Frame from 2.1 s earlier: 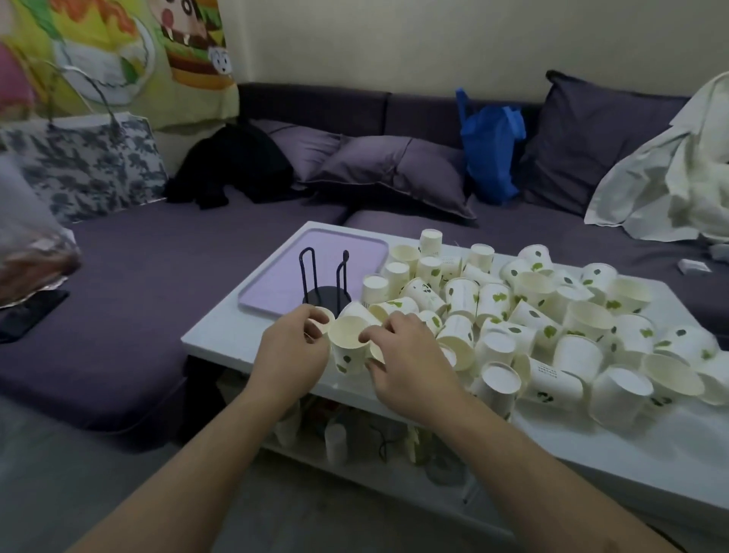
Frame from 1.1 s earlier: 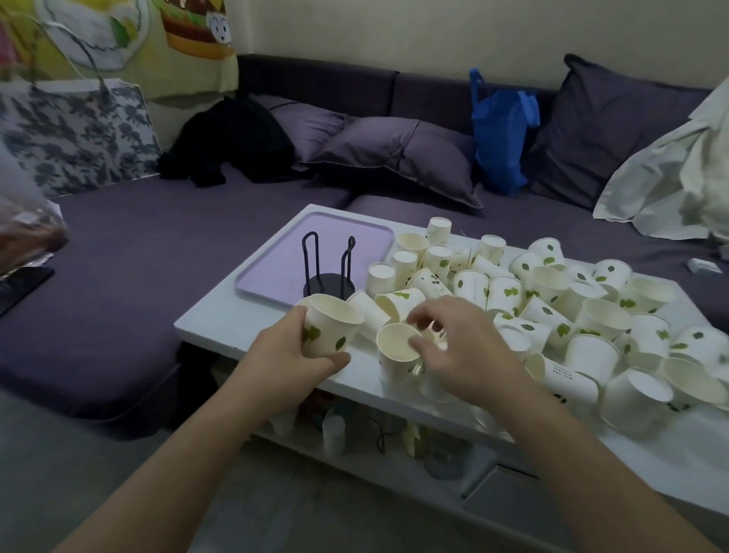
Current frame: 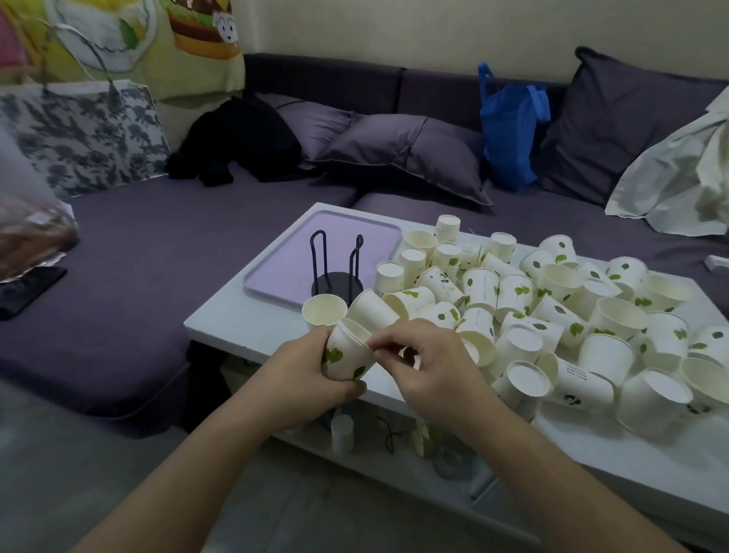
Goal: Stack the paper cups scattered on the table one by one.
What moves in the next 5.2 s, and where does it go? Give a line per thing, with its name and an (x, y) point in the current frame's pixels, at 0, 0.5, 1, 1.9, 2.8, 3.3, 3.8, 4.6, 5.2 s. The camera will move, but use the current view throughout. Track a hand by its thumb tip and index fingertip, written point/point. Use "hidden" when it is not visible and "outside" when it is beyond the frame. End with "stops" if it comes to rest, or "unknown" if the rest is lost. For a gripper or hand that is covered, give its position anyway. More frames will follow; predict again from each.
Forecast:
white paper cup with green leaves: (344, 355) (286, 339) (297, 341) (316, 334) (360, 340) (360, 347) (361, 336) stops
white paper cup with green print: (353, 341) (291, 328) (304, 332) hidden hidden hidden hidden hidden hidden
white paper cup: (323, 316) (315, 317) (322, 300) (315, 314) (362, 322) hidden hidden hidden hidden
white paper cup: (371, 311) (371, 311) (368, 310) (361, 308) (382, 287) (364, 305) (366, 314) stops
white paper cup with printed lettering: (468, 356) (468, 356) (468, 356) (468, 356) (468, 356) (468, 356) (468, 356) (476, 324) (359, 267)
white paper cup with green leaves: (522, 389) (522, 389) (522, 389) (522, 389) (522, 389) (522, 389) (522, 389) (508, 403) (447, 281)
left hand: (368, 386)/(354, 341) (307, 360)/(288, 334) (320, 366)/(301, 335) (342, 337)/(318, 304) (382, 361)/(361, 316) (348, 338)/(341, 285) (439, 352)/(445, 298) (461, 329)/(451, 293) (354, 294)/(361, 265)
right hand: (381, 354)/(368, 349) (341, 337)/(323, 310) (356, 302)/(353, 312) (370, 316)/(361, 278) (378, 293)/(401, 247) (363, 323)/(379, 275) (505, 330)/(483, 304) (505, 394)/(504, 368) (460, 305)/(435, 289)

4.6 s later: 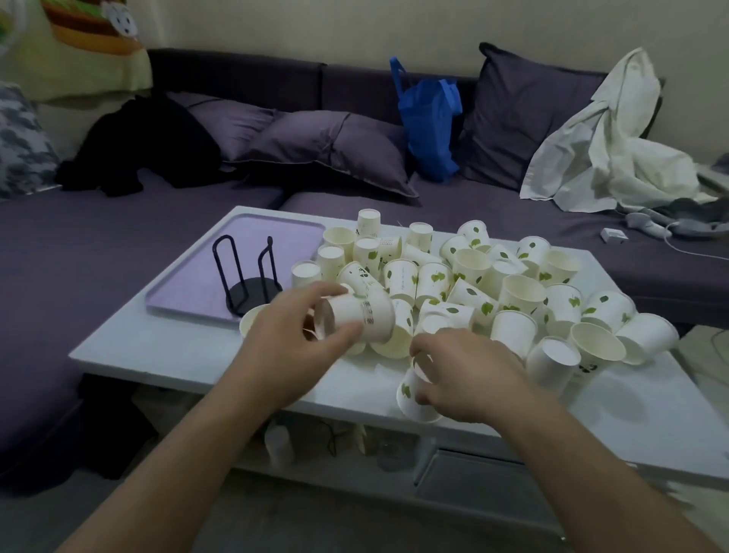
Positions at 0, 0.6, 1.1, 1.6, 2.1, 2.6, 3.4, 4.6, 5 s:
white paper cup with printed lettering: (355, 318) (214, 271) (229, 289) (232, 289) (237, 318) hidden hidden hidden hidden
white paper cup with green leaves: (418, 390) (327, 274) (295, 266) (305, 264) (288, 271) (256, 315) (279, 315) stops
white paper cup with green leaves: (394, 331) (394, 331) (394, 331) (394, 331) (394, 331) (394, 331) (387, 333) (399, 343) (364, 306)
white paper cup with panda print: (490, 364) (490, 364) (490, 364) (490, 364) (490, 364) (490, 364) (490, 364) (464, 365) (443, 358)
left hand: (358, 324)/(349, 288) (235, 302)/(251, 268) (262, 327)/(244, 283) (274, 321)/(245, 272) (268, 324)/(247, 268) (250, 323)/(238, 277) (337, 346)/(344, 308) (429, 362)/(397, 323) (386, 311)/(367, 279)
right hand: (414, 382)/(414, 356) (350, 300)/(334, 285) (296, 303)/(302, 270) (301, 306)/(313, 270) (279, 307)/(299, 267) (257, 333)/(276, 273) (405, 324)/(393, 321) (479, 376)/(472, 355) (426, 350)/(432, 315)

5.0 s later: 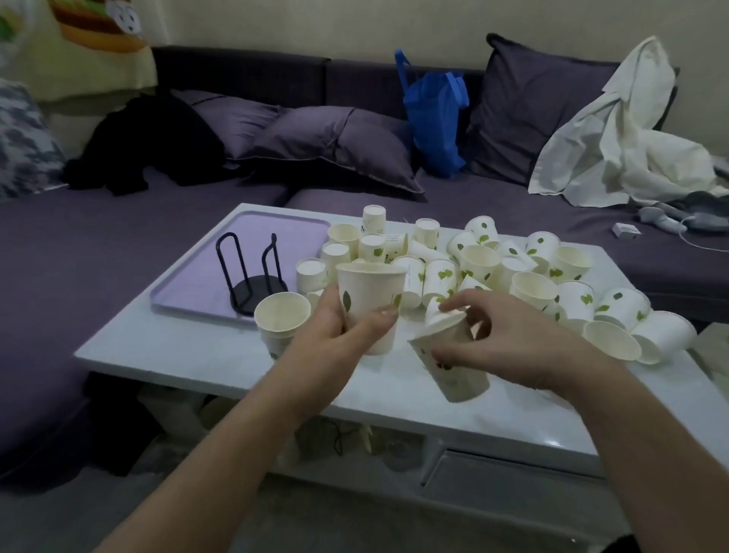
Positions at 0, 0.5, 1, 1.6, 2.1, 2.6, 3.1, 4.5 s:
white paper cup with green leaves: (370, 304) (254, 282) (263, 318) hidden hidden hidden hidden hidden
white paper cup with panda print: (451, 358) (354, 259) (280, 288) (280, 313) (280, 313) (280, 313) (280, 313) hidden
white paper cup with green leaves: (355, 328) (355, 328) (353, 329) (352, 331) (366, 340) (369, 353) (370, 365) (275, 306)
white paper cup: (434, 333) (434, 333) (434, 333) (434, 333) (434, 333) (434, 345) (434, 356) (292, 259)
left hand: (392, 309)/(372, 276) (290, 309)/(262, 271) (295, 332)/(263, 284) (292, 334)/(260, 259) (354, 389)/(368, 352) (393, 384)/(364, 327) (395, 389)/(364, 339) (296, 320)/(257, 261)
right hand: (434, 350)/(440, 313) (348, 251)/(369, 220) (270, 300)/(289, 245) (365, 338)/(341, 295) (386, 361)/(346, 320) (383, 379)/(356, 332) (439, 352)/(438, 320) (287, 289)/(303, 246)

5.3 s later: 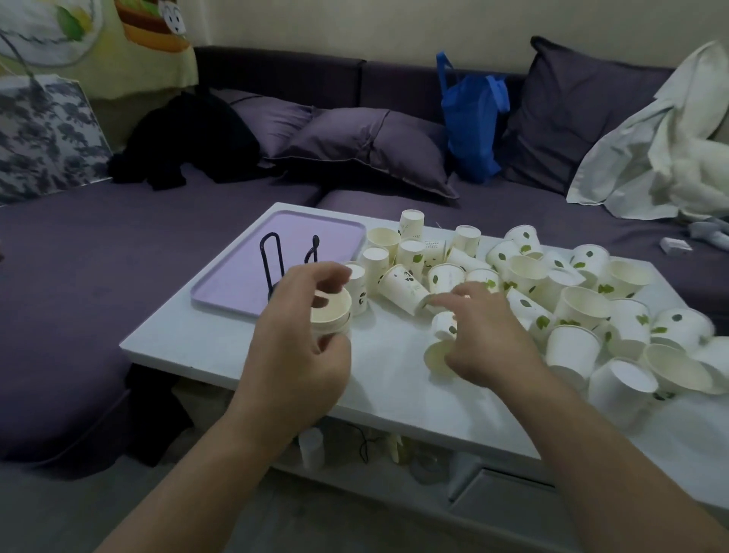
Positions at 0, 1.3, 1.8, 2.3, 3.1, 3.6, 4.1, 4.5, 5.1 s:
white paper cup with green leaves: (442, 353) (427, 359) (368, 258) (315, 290) hidden hidden hidden hidden hidden
white paper cup with green leaves: (444, 326) (487, 344) (458, 317) (411, 291) (320, 300) (338, 292) stops
white paper cup with panda print: (403, 290) (403, 290) (403, 290) (403, 290) (403, 290) (396, 284) (395, 288) (410, 361) (442, 387)
left hand: (341, 339)/(350, 275) (457, 392)/(431, 340) (398, 281)/(371, 240) (333, 314)/(301, 274) (333, 332)/(315, 281) (356, 310)/(348, 258) (399, 379)/(408, 358) (436, 349)/(415, 349) (475, 377)/(444, 363)
right hand: (459, 344)/(429, 298) (501, 361)/(508, 328) (451, 314)/(479, 295) (409, 294)/(439, 275) (311, 302)/(318, 256) (408, 300)/(408, 277) (399, 304)/(413, 290) (423, 378)/(430, 342) (579, 367)/(588, 342)

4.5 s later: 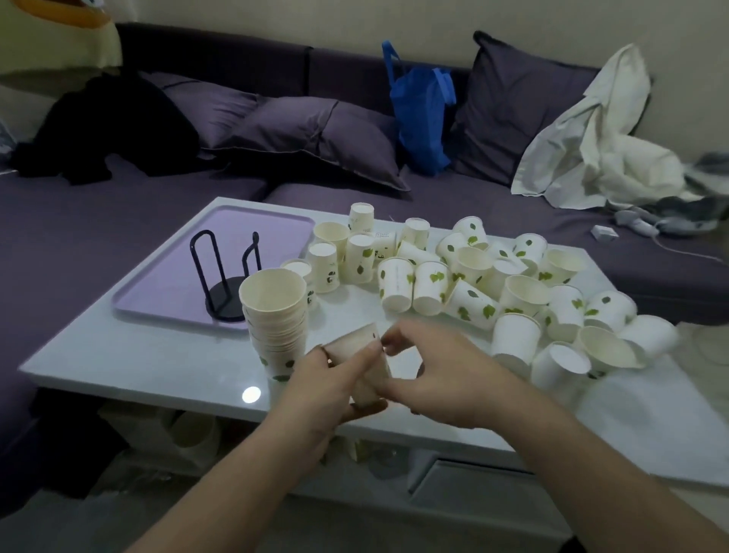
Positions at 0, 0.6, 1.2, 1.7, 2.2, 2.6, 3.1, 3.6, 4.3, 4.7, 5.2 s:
white paper cup with panda print: (358, 360) (392, 385) (310, 282) (255, 251) (271, 292) hidden hidden hidden hidden hidden hidden
white paper cup: (515, 342) (507, 341) (445, 332) (384, 294) (312, 226) (255, 266) (319, 284) stops
white paper cup with panda print: (298, 277) (298, 277) hidden hidden hidden hidden hidden (295, 282) (275, 296) (230, 215) (295, 231)
white paper cup with green leaves: (396, 284) (396, 284) (396, 284) (396, 284) (396, 284) (396, 284) (396, 284) (374, 281) (370, 296) (387, 284) (394, 279)
left hand: (382, 346)/(363, 347) (420, 373)/(392, 360) (352, 293)/(309, 237) (283, 278)/(243, 232) (290, 316)/(251, 252) (241, 311)/(230, 235) (284, 334)/(275, 275) (307, 303)/(296, 245) (292, 310)/(280, 270) (234, 218)/(197, 208) (296, 252)/(297, 228)
right hand: (368, 379)/(376, 339) (521, 353)/(528, 328) (439, 358)/(448, 290) (374, 319)/(401, 251) (314, 281)/(335, 191) (285, 317)/(274, 245) (372, 319)/(357, 267) (386, 303)/(377, 253) (368, 314)/(379, 274) (372, 310)/(398, 246) (373, 300)/(417, 243)

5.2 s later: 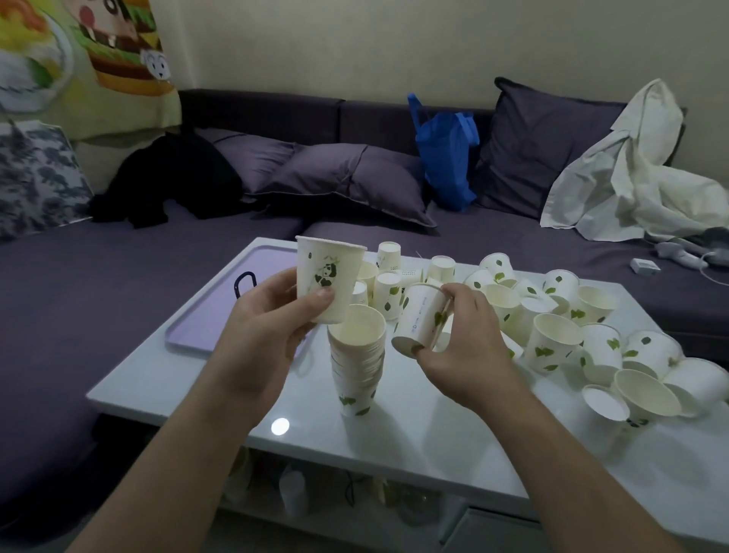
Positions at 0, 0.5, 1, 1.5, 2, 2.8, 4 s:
white paper cup with panda print: (329, 278) (358, 309) (349, 321) hidden hidden hidden hidden
white paper cup with green leaves: (420, 320) (429, 298) (378, 269) (353, 292) (356, 314) stops
white paper cup with panda print: (359, 292) (359, 292) (359, 292) (359, 292) (359, 292) (354, 295) (347, 262)
white paper cup with green leaves: (387, 294) (387, 294) (387, 294) (387, 294) (387, 294) (386, 291) (411, 236)
left hand: (330, 300)/(331, 276) (373, 343)/(346, 295) (375, 326)/(357, 249) (357, 335)/(346, 281) (298, 308)/(309, 287) (347, 313)/(343, 306) (364, 295)/(338, 248)
right hand: (401, 341)/(442, 286) (403, 323)/(449, 271) (370, 310)/(381, 233) (373, 309)/(368, 244) (415, 320)/(404, 293) (377, 298)/(392, 292) (401, 265)/(392, 242)

